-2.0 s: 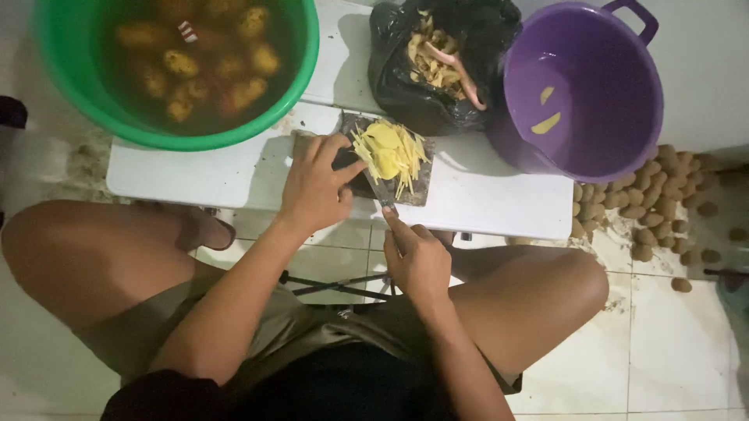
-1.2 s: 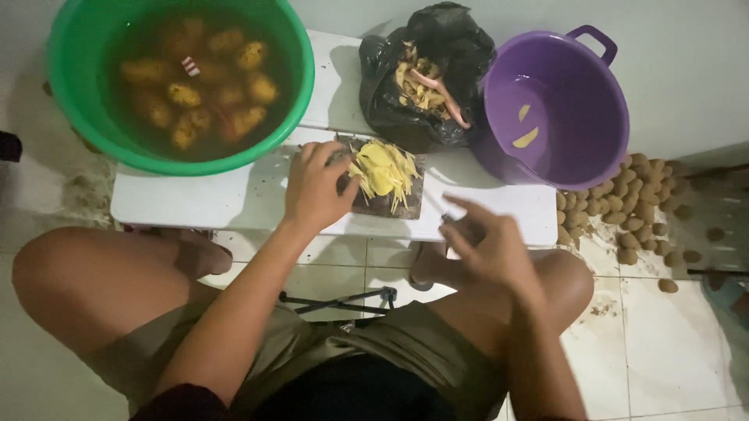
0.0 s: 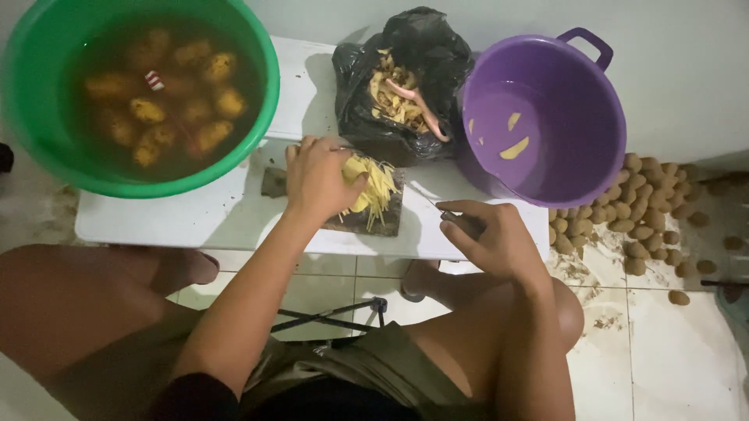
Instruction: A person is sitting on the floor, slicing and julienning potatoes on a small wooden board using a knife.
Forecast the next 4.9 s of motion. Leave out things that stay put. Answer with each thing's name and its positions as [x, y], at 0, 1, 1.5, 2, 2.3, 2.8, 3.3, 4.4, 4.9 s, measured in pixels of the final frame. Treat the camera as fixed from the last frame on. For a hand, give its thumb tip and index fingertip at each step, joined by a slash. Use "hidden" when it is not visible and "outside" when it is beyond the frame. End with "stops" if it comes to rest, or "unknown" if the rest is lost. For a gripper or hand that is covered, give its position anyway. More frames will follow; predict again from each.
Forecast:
kitchen knife: [435, 205] [415, 191] [390, 211] [408, 188] [415, 195] [370, 226] [356, 224] stops
yellow potato slice: [353, 168] [306, 152] [288, 187] [343, 190] [346, 187] [301, 195] [318, 206] [316, 208] [321, 202]
left hand: [365, 177]/[351, 158] [283, 147]/[291, 128] [285, 194]/[283, 180] [338, 191]/[341, 181] [343, 188]/[358, 167] [294, 199]/[291, 182] [309, 209]/[313, 194] [309, 212]/[311, 197] [314, 207]/[311, 204]
right hand: [454, 231]/[445, 213] [445, 224]/[430, 221] [427, 231]/[410, 237] [444, 221]/[431, 224] [448, 226]/[433, 227] [399, 268]/[391, 256] [372, 258]/[371, 248] [380, 264]/[381, 254] [378, 261]/[379, 250]

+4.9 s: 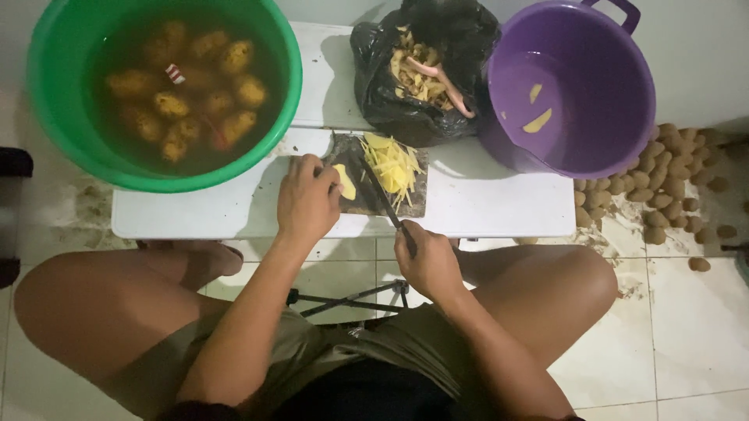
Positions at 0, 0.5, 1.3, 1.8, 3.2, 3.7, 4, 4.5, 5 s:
kitchen knife: [384, 200] [360, 199] [380, 193] [383, 191] [362, 200] [358, 203] [356, 201] [367, 212] [378, 202]
left hand: [338, 187]/[334, 184] [340, 186]/[338, 178] [341, 184]/[341, 180] [339, 197]/[369, 168] [334, 186]/[335, 179] stops
right hand: [403, 236]/[403, 226] [379, 243]/[373, 209] [388, 228]/[382, 203] [401, 230]/[387, 204] [378, 238]/[367, 213] [373, 237]/[361, 218] [372, 234]/[360, 217] [386, 254]/[373, 234] [392, 244]/[381, 223]

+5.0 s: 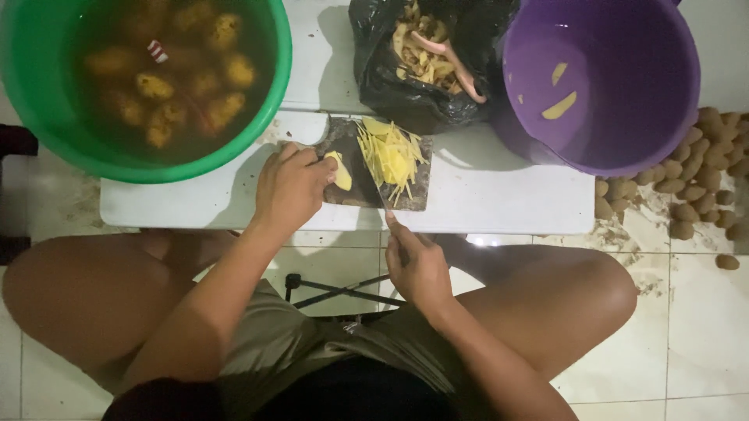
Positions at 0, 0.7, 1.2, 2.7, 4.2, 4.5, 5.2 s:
kitchen knife: [380, 196] [362, 196] [364, 197] [358, 188] [366, 191] [359, 196] [365, 195]
left hand: [337, 170]/[334, 168] [335, 169]/[332, 168] [335, 169]/[334, 163] [337, 169]/[333, 168] [334, 174]/[334, 176] [333, 171]/[331, 171] [315, 183]/[327, 171]
right hand: [394, 242]/[384, 219] [382, 233]/[366, 216] [382, 240]/[369, 218] [375, 227]/[360, 209] [388, 234]/[374, 217] [380, 235]/[367, 216] [386, 245]/[379, 217]

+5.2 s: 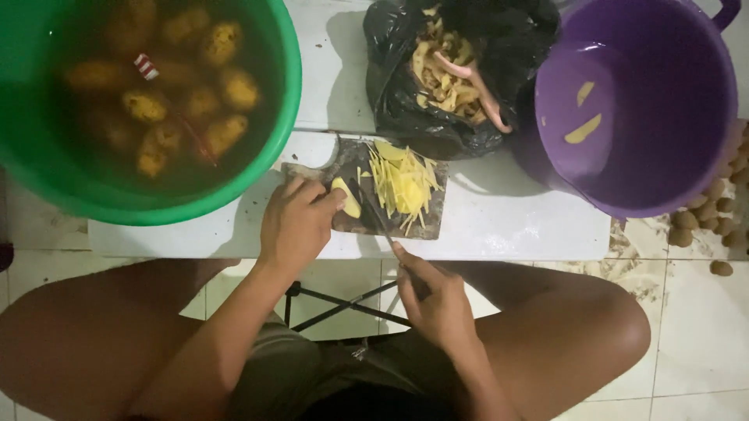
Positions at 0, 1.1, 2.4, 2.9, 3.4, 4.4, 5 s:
kitchen knife: [382, 225] [369, 225] [377, 232] [373, 229] [397, 232] [368, 225] [370, 224]
right hand: [403, 280]/[396, 250] [390, 265]/[374, 248] [404, 284]/[396, 259] [398, 281]/[388, 251] [423, 284]/[416, 255] [392, 270]/[376, 254] [391, 266]/[380, 253]

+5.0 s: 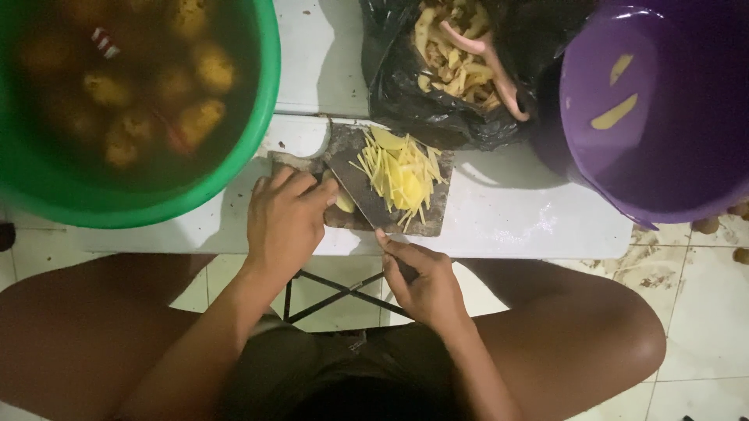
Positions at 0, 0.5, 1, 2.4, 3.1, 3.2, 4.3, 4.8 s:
kitchen knife: [367, 214] [384, 229] [372, 219] [387, 209] [417, 211] [418, 210] [402, 216] [397, 215]
yellow potato slice: [342, 196] [341, 188] [341, 191] [339, 185] [342, 188] [342, 187] [348, 180] [345, 180]
left hand: [329, 191]/[335, 190] [316, 195]/[333, 185] [334, 189]/[338, 188] [320, 200]/[355, 162] [321, 193]/[348, 143] [328, 187]/[346, 143] [343, 187]/[337, 168] [339, 186]/[336, 162]
right hand: [389, 261]/[377, 246] [415, 287]/[407, 259] [393, 268]/[382, 252] [415, 270]/[407, 242] [426, 267]/[433, 230] [428, 267]/[434, 224] [426, 266]/[422, 236] [425, 263]/[418, 238]

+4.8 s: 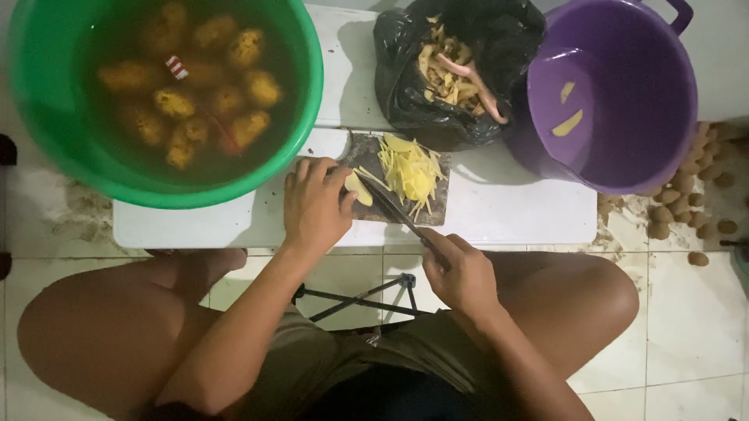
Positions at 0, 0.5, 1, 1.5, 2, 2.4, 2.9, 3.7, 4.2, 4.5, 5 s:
kitchen knife: [401, 215] [409, 202] [408, 205] [444, 204] [392, 215] [380, 219] [377, 221] [375, 218] [381, 228] [396, 249] [382, 232]
left hand: [353, 193]/[350, 174] [354, 195]/[350, 175] [367, 209]/[366, 176] [368, 206]/[364, 190] [359, 195]/[361, 190] [355, 193]/[361, 193] [353, 190]/[361, 191] [348, 189]/[363, 189] [351, 189]/[363, 188] [346, 195]/[357, 185] [351, 190]/[361, 190]
right hand: [428, 253]/[421, 233] [433, 245]/[429, 223] [428, 242]/[425, 222] [458, 246]/[456, 219] [405, 264]/[403, 231] [387, 268]/[384, 234] [383, 265]/[381, 231] [384, 263]/[378, 233] [389, 277]/[385, 257] [404, 291]/[418, 257] [390, 275]/[399, 263]

